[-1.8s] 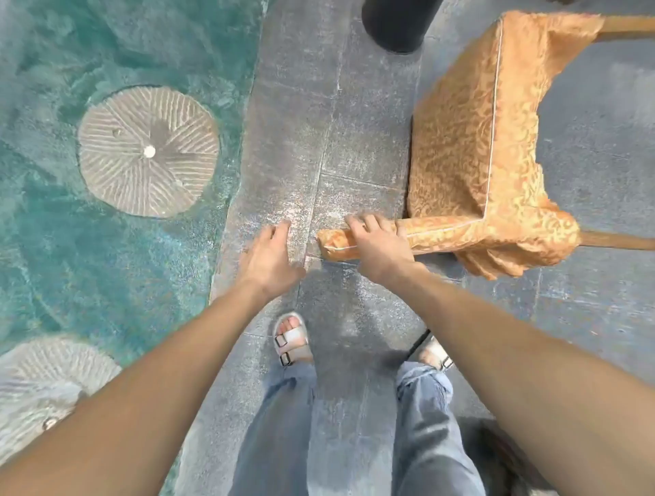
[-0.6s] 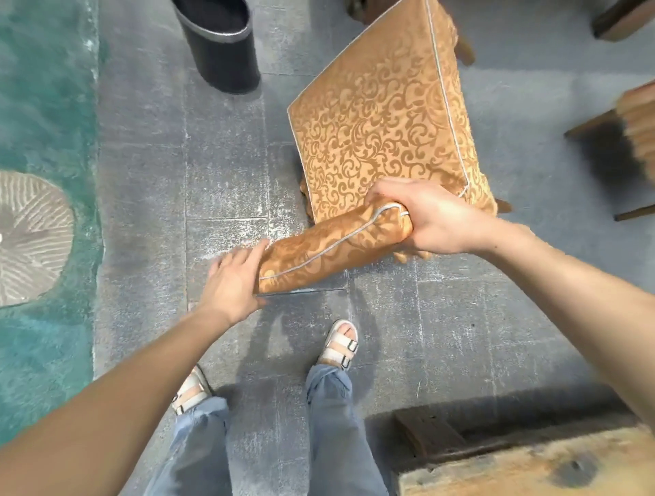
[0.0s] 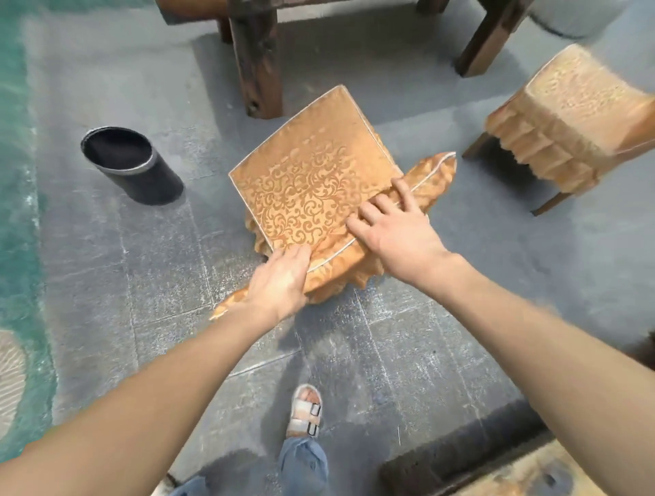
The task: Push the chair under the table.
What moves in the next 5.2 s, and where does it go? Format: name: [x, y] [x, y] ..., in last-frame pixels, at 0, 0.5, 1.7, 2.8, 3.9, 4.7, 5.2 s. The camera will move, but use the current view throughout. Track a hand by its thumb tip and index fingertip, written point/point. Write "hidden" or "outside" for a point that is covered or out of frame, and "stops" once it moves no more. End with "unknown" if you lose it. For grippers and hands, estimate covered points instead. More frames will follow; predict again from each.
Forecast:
chair with orange patterned cover: [322, 210] [365, 170] [463, 128] [452, 71] [446, 57] outside outside
left hand: [305, 297]/[305, 261] [332, 252]/[340, 229] [405, 166]/[410, 147] [406, 107]/[411, 87] [394, 74]/[399, 59] [369, 15]/[376, 1] [367, 13]/[372, 2]
right hand: [383, 244]/[358, 223] [438, 204]/[427, 184] [499, 162]/[485, 144] [489, 105]/[478, 88] [482, 67]/[466, 57] [450, 14]/[438, 2] [449, 10]/outside

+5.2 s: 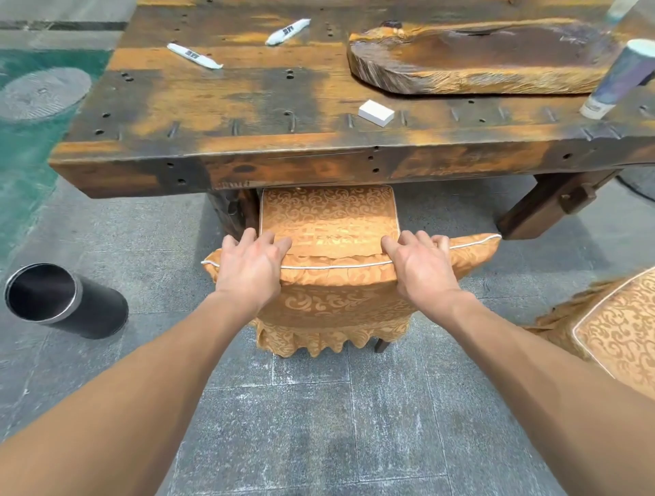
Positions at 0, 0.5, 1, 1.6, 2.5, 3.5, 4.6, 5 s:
chair with orange patterned cover: [336, 274] [335, 266] [349, 267] [323, 242] [311, 212] [316, 221] stops
chair with orange patterned cover: [614, 332] [614, 332] [614, 332] [614, 332] [614, 332] [614, 332] outside outside
left hand: [261, 270]/[280, 250] [260, 242]/[279, 225] [306, 247]/[322, 233] [259, 190]/[276, 177] [269, 170]/[265, 142] outside outside outside
right hand: [409, 272]/[390, 254] [388, 257]/[387, 232] [439, 246]/[421, 230] [387, 189]/[368, 174] [366, 160]/[352, 141] outside outside outside

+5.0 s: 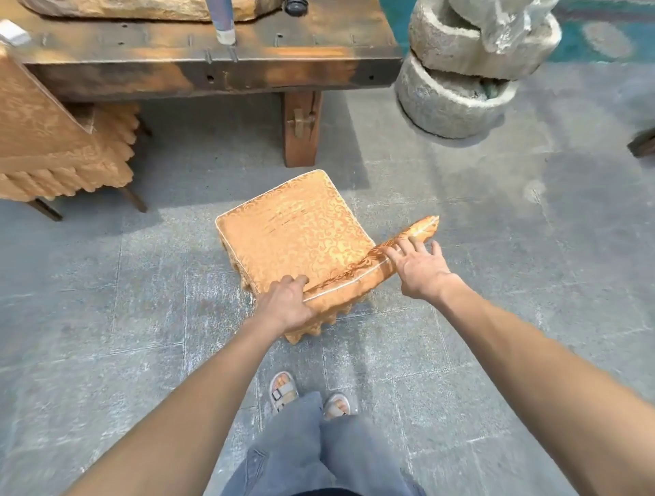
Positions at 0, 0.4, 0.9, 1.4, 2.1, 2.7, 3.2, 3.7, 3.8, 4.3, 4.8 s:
chair with orange patterned cover: [312, 256] [310, 250] [324, 240] [322, 242] [267, 198] [238, 160] [197, 124] [190, 104] [192, 99] [196, 76] [198, 77]
left hand: [325, 310]/[307, 282] [323, 318]/[314, 290] [338, 305]/[317, 287] [311, 305]/[317, 292] [253, 246]/[245, 223] [210, 199]/[202, 178] [166, 151]/[166, 129] [152, 104]/[162, 90] [152, 95]/[163, 82] [155, 64]/[166, 53] [155, 66]/[166, 55]
right hand: [410, 279]/[389, 244] [399, 269]/[384, 248] [377, 244]/[392, 246] [394, 270]/[376, 255] [321, 218]/[311, 203] [278, 182]/[268, 163] [233, 145]/[231, 124] [233, 113]/[226, 90] [233, 105]/[226, 82] [233, 78]/[223, 52] [231, 78]/[223, 52]

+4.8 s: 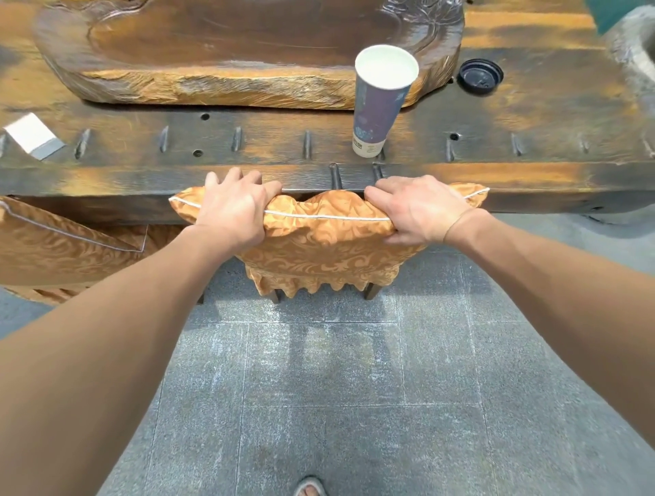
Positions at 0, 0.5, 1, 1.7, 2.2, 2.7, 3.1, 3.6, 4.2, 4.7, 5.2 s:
chair with orange patterned cover: [325, 240] [333, 239] [414, 220] hidden hidden hidden hidden hidden hidden hidden hidden
left hand: [254, 220]/[272, 196] [264, 230]/[269, 193] [441, 192]/[417, 147] outside outside outside outside outside outside outside outside
right hand: [383, 242]/[378, 201] [380, 239]/[374, 198] [510, 173]/[490, 168] outside outside outside outside outside outside outside outside

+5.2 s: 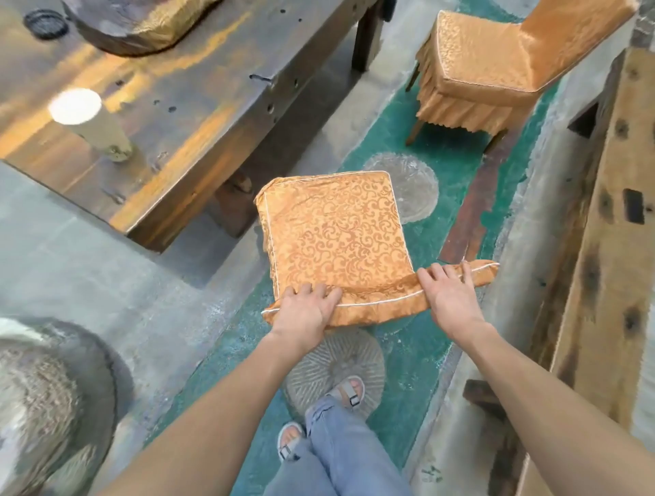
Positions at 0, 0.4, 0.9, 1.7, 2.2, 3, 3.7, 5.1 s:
chair with orange patterned cover: [348, 261] [349, 242] [348, 183] [330, 130] [319, 115] [310, 108] [322, 89] [442, 16]
left hand: [318, 326]/[330, 295] [326, 298]/[338, 271] [331, 206]/[341, 187] [325, 117]/[326, 95] [308, 97]/[304, 79] [300, 92]/[290, 72] [337, 45]/[318, 24] outside
right hand: [446, 305]/[424, 279] [451, 275]/[428, 259] [437, 173]/[419, 164] [394, 77]/[374, 71] [363, 38]/[338, 38] [351, 30]/[330, 30] [392, 7]/outside outside

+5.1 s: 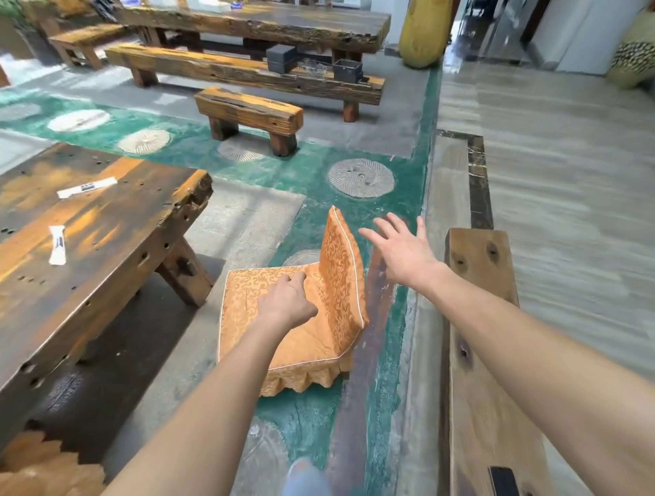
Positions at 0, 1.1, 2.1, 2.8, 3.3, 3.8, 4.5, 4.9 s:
chair with orange patterned cover: [302, 312] [301, 313] [271, 335] [182, 336] [159, 318] [158, 323] [158, 329] [157, 338]
left hand: [309, 310]/[302, 279] [355, 272]/[326, 267] [301, 329]/[289, 310] [134, 350]/[133, 328] [85, 315]/[82, 298] [85, 316]/[84, 298] [84, 317]/[85, 298] [104, 304]/[82, 301]
right hand: [392, 263]/[364, 223] [353, 233]/[327, 236] [318, 260]/[306, 268] [203, 272]/[182, 278] [152, 252]/[132, 255] [151, 252]/[131, 256] [151, 251]/[130, 256] [147, 259]/[127, 260]

